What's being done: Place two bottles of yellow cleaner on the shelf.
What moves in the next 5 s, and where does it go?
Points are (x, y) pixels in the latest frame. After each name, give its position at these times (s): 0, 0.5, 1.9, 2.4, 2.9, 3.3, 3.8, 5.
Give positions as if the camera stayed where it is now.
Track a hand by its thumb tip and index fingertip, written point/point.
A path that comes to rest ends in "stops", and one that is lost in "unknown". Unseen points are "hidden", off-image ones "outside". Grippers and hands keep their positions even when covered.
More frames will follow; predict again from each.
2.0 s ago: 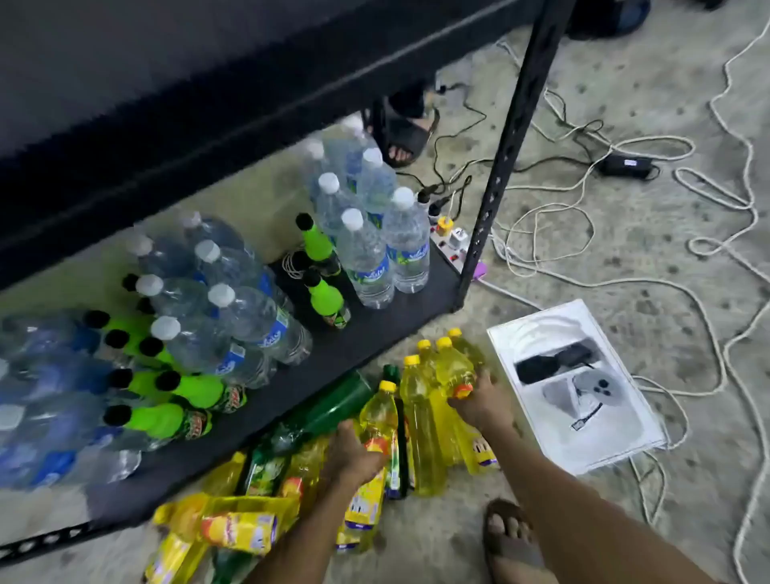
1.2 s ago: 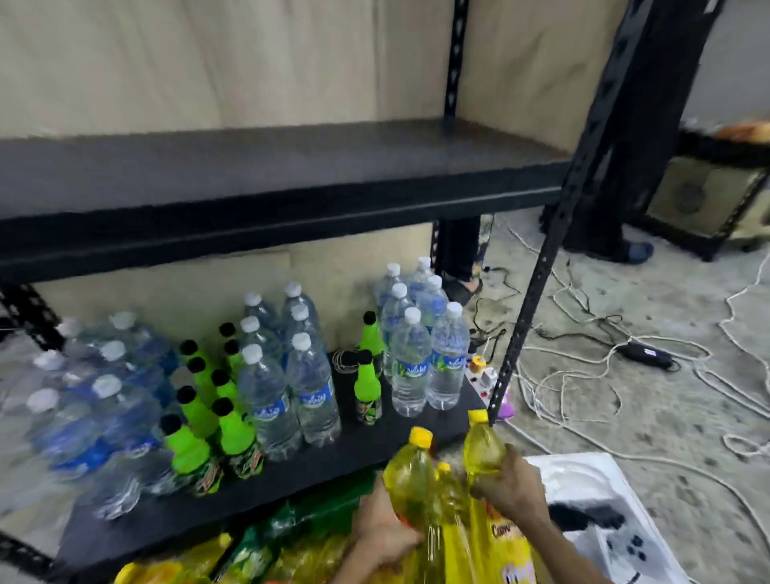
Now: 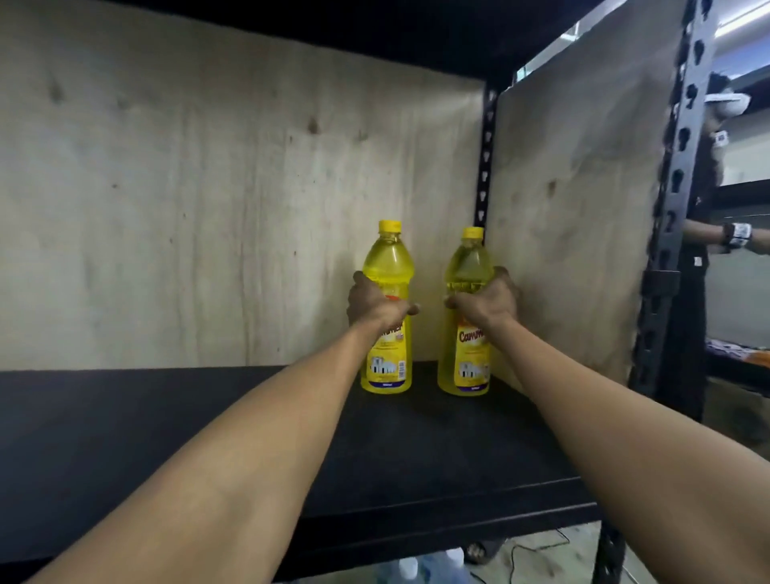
yellow cleaner bottle: (387, 309) (395, 330) stops
yellow cleaner bottle: hidden hidden outside outside (395, 301) (406, 324) (410, 349) (410, 349)
yellow cleaner bottle: hidden hidden outside outside (503, 324) (506, 328) (509, 318) (509, 318)
left hand: (421, 304)/(368, 282) (392, 399)/(364, 343) outside unknown
right hand: (445, 295)/(485, 281) (436, 443)/(446, 409) outside outside (476, 308)/(519, 307) (481, 325)/(526, 314) outside outside

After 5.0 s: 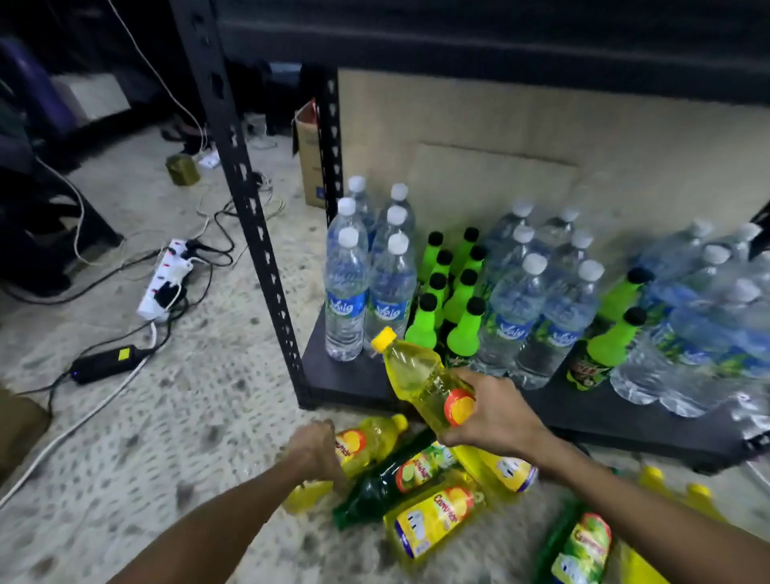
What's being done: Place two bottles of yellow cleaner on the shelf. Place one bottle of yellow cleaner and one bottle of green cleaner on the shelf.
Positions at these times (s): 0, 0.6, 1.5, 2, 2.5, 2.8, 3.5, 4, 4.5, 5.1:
yellow cleaner bottle: (345, 458) outside outside outside stops
yellow cleaner bottle: (451, 407) hidden outside outside stops
yellow cleaner bottle: (439, 514) (439, 514) (439, 514) (439, 514) (439, 514) (462, 502) (507, 485) outside outside outside
green cleaner bottle: (577, 544) (577, 544) (577, 544) (577, 544) (577, 544) (582, 542) (668, 519) hidden outside outside

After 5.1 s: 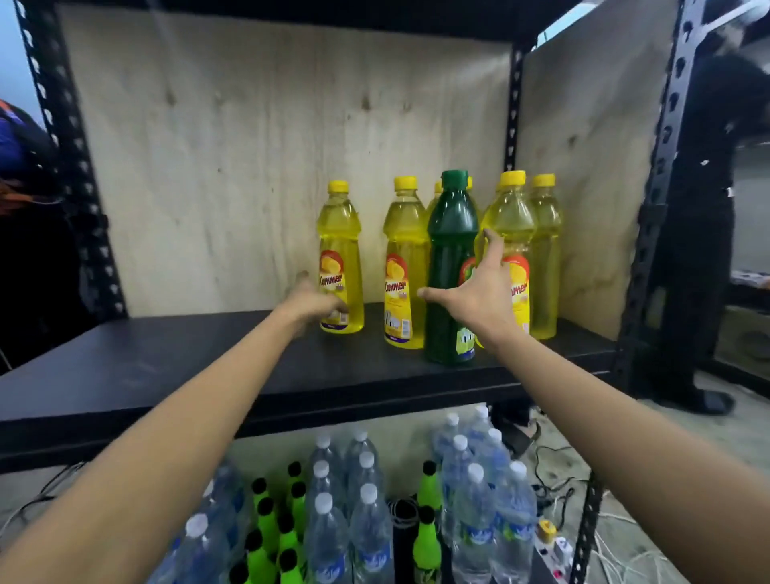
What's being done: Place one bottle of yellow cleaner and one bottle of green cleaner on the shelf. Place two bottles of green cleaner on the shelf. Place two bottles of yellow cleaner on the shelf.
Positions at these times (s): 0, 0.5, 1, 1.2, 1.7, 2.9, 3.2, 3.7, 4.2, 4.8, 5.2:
green cleaner bottle: outside outside outside outside outside (326, 273) stops
green cleaner bottle: outside outside outside outside outside (382, 277) (380, 277) (383, 283) stops
left hand: (349, 312)/(319, 282) outside outside outside outside (319, 262)/(353, 257) (301, 238)/(361, 228) outside outside outside outside
right hand: (417, 289)/(485, 231) outside outside outside outside (343, 274)/(400, 257) (341, 290)/(406, 258) outside outside outside outside

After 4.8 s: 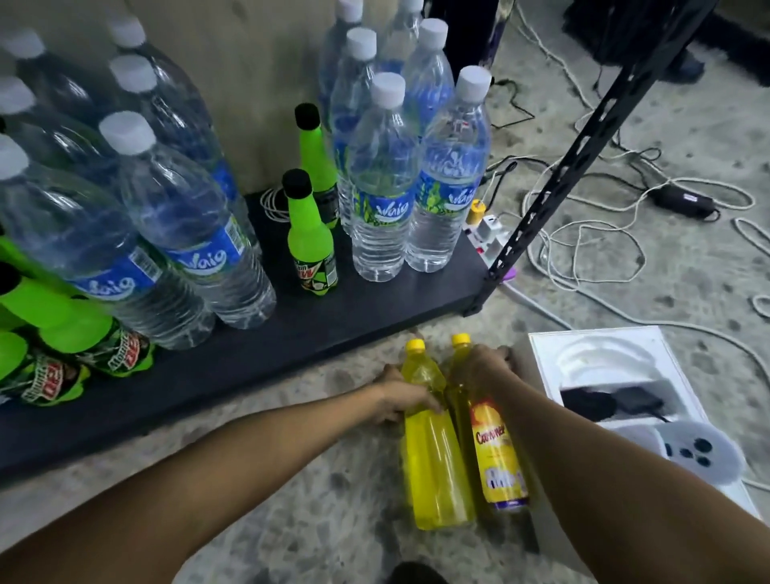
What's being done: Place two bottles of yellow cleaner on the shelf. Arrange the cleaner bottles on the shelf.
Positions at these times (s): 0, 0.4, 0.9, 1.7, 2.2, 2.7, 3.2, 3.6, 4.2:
yellow cleaner bottle: (431, 440) (361, 449) hidden hidden hidden hidden hidden hidden hidden
yellow cleaner bottle: (486, 427) (471, 426) (267, 257) hidden hidden hidden hidden hidden hidden
left hand: (447, 409)/(405, 376) (378, 452)/(362, 368) unknown
right hand: (467, 367)/(482, 353) (418, 379)/(451, 353) (128, 228)/(231, 3) unknown

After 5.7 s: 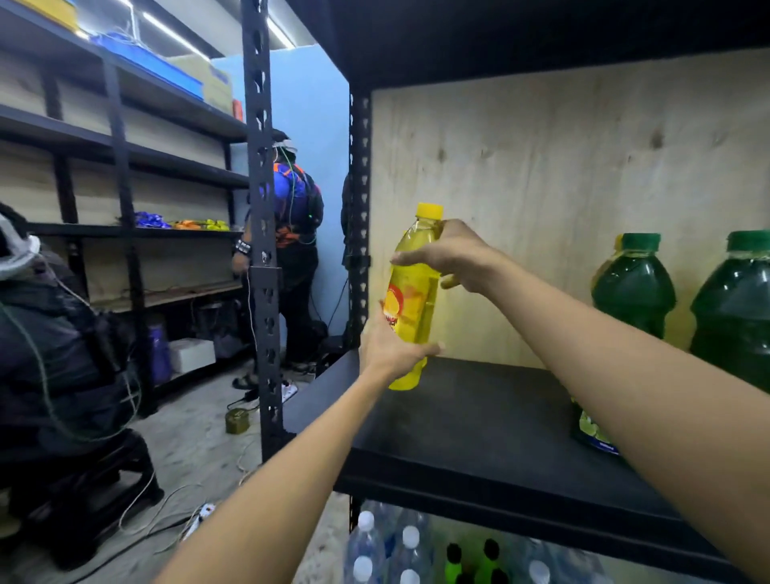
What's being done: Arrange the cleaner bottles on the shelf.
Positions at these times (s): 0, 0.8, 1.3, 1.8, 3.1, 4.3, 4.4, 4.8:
yellow cleaner bottle: outside outside outside outside (546, 303) (373, 332) stops
green cleaner bottle: (736, 319) (736, 319) (736, 319) (736, 319) (736, 319) (736, 319) (736, 319) outside
yellow cleaner bottle: (410, 299) (399, 311) stops
left hand: (450, 343)/(390, 304) (425, 355)/(376, 321) (434, 353)/(398, 293) outside (603, 412)/(501, 305) (642, 408)/(626, 364) (679, 419)/(671, 375) outside/(683, 360)
right hand: (388, 259)/(416, 241) (390, 284)/(394, 257) (456, 247)/(459, 210) outside (525, 206)/(557, 214) (679, 262)/(768, 211) (673, 293)/(762, 241) outside

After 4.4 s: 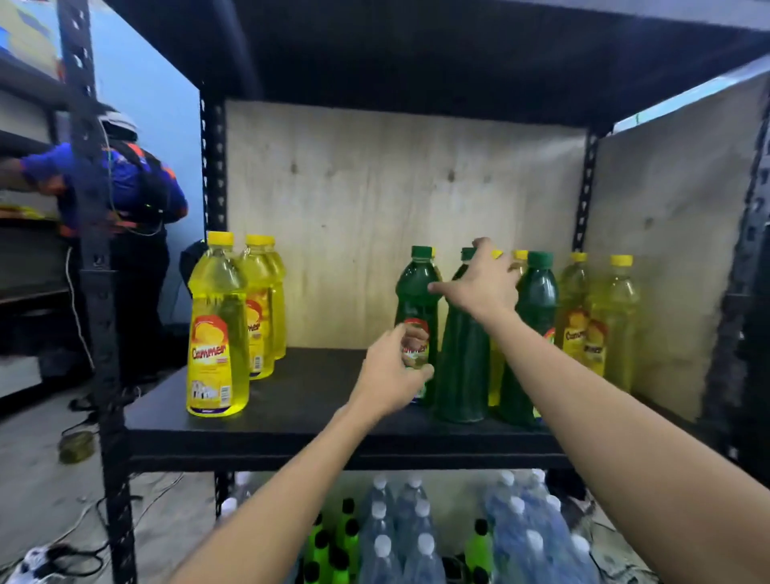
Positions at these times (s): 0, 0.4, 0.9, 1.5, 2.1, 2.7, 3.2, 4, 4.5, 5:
green cleaner bottle: (532, 337) (532, 337) (532, 337) (532, 337) (532, 337) (532, 337) (532, 337) (532, 337) (540, 340) (492, 331)
green cleaner bottle: (416, 319) (416, 319) (416, 319) (416, 319) (416, 319) (393, 317) (319, 308) stops
green cleaner bottle: (463, 343) (471, 342) (386, 293) (340, 300) stops
left hand: (429, 368)/(427, 341) (472, 392)/(442, 331) (421, 347)/(375, 313) (359, 327)/(322, 304) (378, 342)/(375, 310) (410, 373)/(376, 331) (339, 352)/(299, 321) (370, 349)/(364, 306) (530, 383)/(498, 343) (519, 387)/(473, 335)
right hand: (429, 287)/(476, 254) (485, 301)/(490, 246) (372, 268)/(388, 198) (335, 269)/(340, 237) (379, 240)/(378, 207) (379, 296)/(406, 268) (307, 291)/(325, 264) (359, 286)/(366, 262) (509, 311)/(552, 290) (450, 316)/(507, 284)

